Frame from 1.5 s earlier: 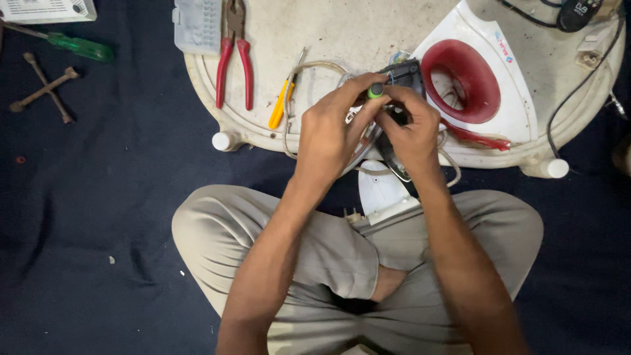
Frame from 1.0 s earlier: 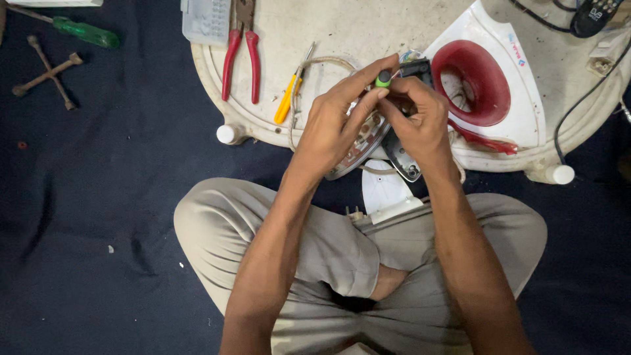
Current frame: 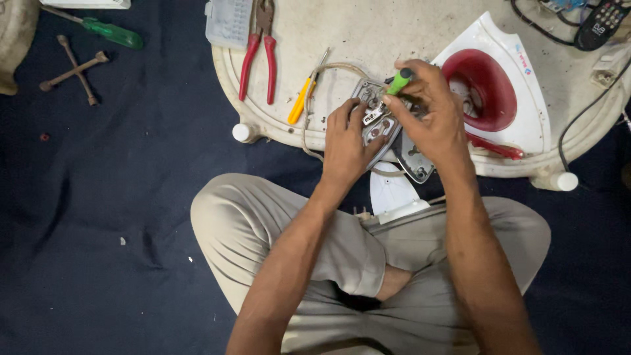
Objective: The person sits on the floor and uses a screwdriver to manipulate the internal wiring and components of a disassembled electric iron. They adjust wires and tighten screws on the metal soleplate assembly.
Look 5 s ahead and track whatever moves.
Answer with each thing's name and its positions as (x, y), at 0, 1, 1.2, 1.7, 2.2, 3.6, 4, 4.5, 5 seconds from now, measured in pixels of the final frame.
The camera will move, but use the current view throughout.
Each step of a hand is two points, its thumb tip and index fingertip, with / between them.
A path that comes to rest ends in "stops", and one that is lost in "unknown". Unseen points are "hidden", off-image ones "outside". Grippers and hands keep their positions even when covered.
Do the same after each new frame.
light green precision screwdriver: (398, 84) (393, 102) (407, 98) (401, 88) (403, 83) hidden (402, 86) (398, 77) (403, 77)
right hand: (388, 99)/(401, 65) (414, 70)/(396, 85) (373, 74)/(395, 102) (366, 77)/(392, 99) (364, 90)/(400, 100) (408, 64)/(389, 88) (412, 64)/(403, 99) (414, 51)/(401, 64) (417, 64)/(391, 84)

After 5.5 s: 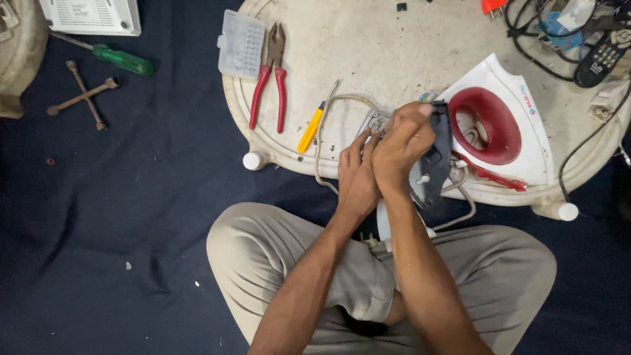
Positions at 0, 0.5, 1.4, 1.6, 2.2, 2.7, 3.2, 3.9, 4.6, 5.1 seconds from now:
light green precision screwdriver: (420, 116) (423, 115) (413, 118) (412, 117) (410, 113) (409, 109) (403, 119) (403, 121) (403, 123) (413, 115)
right hand: (423, 106)/(395, 128) (441, 90)/(421, 126) (438, 91)/(416, 104) (419, 107)/(397, 122) (408, 97)/(389, 123) (420, 86)/(407, 116) (407, 98)/(406, 130) (419, 108)/(396, 123) (381, 103)/(392, 126) (385, 101)/(403, 125)

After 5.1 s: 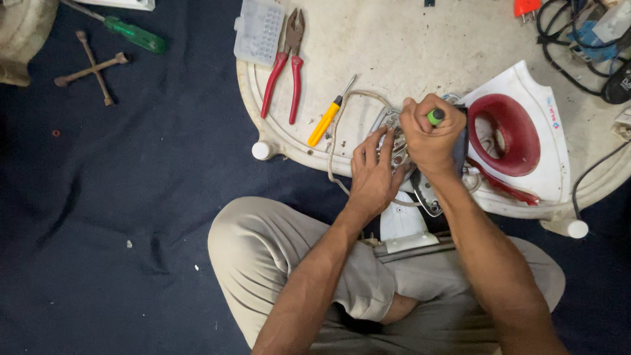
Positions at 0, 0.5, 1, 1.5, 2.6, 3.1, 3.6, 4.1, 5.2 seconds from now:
light green precision screwdriver: (435, 117) (433, 113) (438, 111) (441, 111) (434, 113) (500, 122) (479, 150) (428, 145) (320, 133)
yellow-handled screwdriver: (325, 121) (325, 121) (325, 121) (325, 121) (325, 121) (325, 121) (337, 100) (332, 107) (369, 107)
left hand: (406, 168)/(390, 131) (405, 168)/(390, 130) (405, 170)/(392, 130) (406, 170)/(394, 130) (406, 168)/(391, 130) (413, 169)/(391, 129) (333, 123)/(334, 107) (328, 133)/(333, 113) (367, 133)/(366, 112)
right hand: (407, 100)/(424, 126) (402, 101)/(423, 126) (405, 106)/(432, 128) (420, 102)/(431, 120) (447, 90)/(436, 117) (535, 100)/(519, 102) (511, 129)/(496, 114) (432, 145)/(435, 137) (335, 162)/(347, 141)

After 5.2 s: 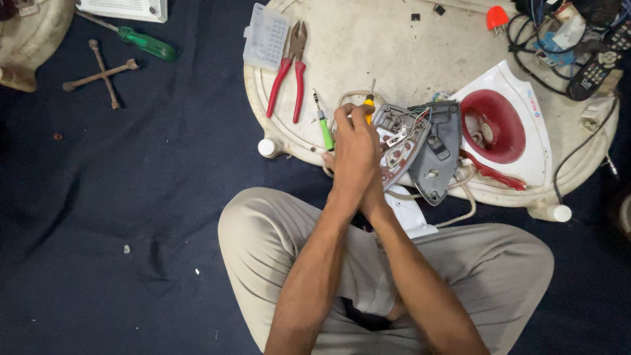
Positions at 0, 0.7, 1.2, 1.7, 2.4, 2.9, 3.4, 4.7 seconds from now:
yellow-handled screwdriver: (369, 106) (409, 104) (434, 97) (428, 96) (419, 99) (420, 105) (420, 108) (415, 112)
left hand: (368, 126)/(368, 106) (417, 115)/(417, 86) (434, 112)/(443, 75) (426, 107)/(438, 78) (425, 112)/(421, 85) (434, 118)/(423, 89) (437, 119)/(424, 96) (430, 121)/(418, 98)
right hand: (338, 158)/(349, 138) (409, 134)/(411, 119) (414, 127)/(415, 120) (409, 124)/(411, 115) (417, 126)/(419, 106) (422, 126)/(424, 103) (418, 127)/(421, 106) (418, 132)/(417, 113)

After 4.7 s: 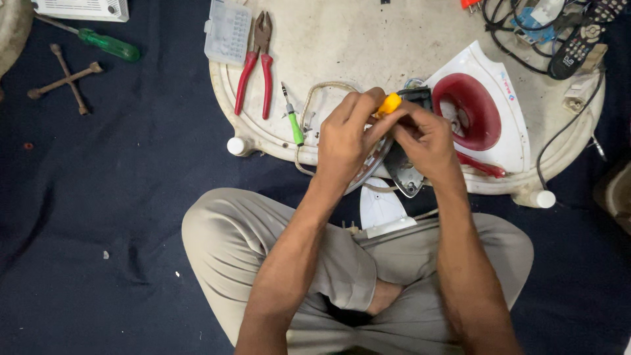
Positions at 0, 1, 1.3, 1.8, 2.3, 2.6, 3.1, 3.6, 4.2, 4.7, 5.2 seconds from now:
left hand: (398, 114)/(383, 92) (395, 111)/(392, 78) (396, 108)/(383, 80) (397, 103)/(377, 81) (403, 100)/(379, 99) (405, 104)/(381, 106) (406, 105)/(386, 80) (410, 115)/(399, 89) (408, 113)/(394, 90) (410, 112)/(394, 88) (407, 112)/(396, 83)
right hand: (393, 125)/(391, 106) (387, 126)/(387, 111) (386, 131)/(389, 116) (381, 134)/(384, 120) (380, 135)/(387, 115) (379, 135)/(387, 119) (381, 132)/(384, 122) (391, 127)/(393, 120) (389, 130)/(393, 126) (388, 129)/(392, 124) (385, 133)/(390, 120)

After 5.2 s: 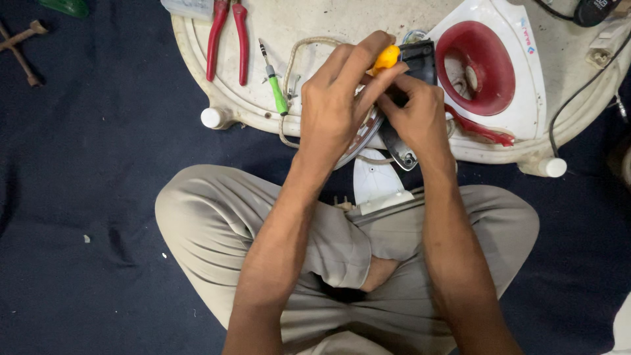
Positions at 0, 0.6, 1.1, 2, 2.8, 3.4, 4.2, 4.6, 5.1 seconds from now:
yellow-handled screwdriver: (385, 59) (381, 61) (379, 59) (384, 61) (382, 67) (371, 61) (356, 67) (345, 83) (368, 102)
left hand: (402, 71)/(388, 33) (396, 70)/(381, 38) (395, 67)/(377, 35) (400, 72)/(385, 38) (398, 76)/(382, 42) (392, 66)/(366, 34) (372, 73)/(354, 46) (362, 83)/(340, 68) (382, 107)/(374, 85)

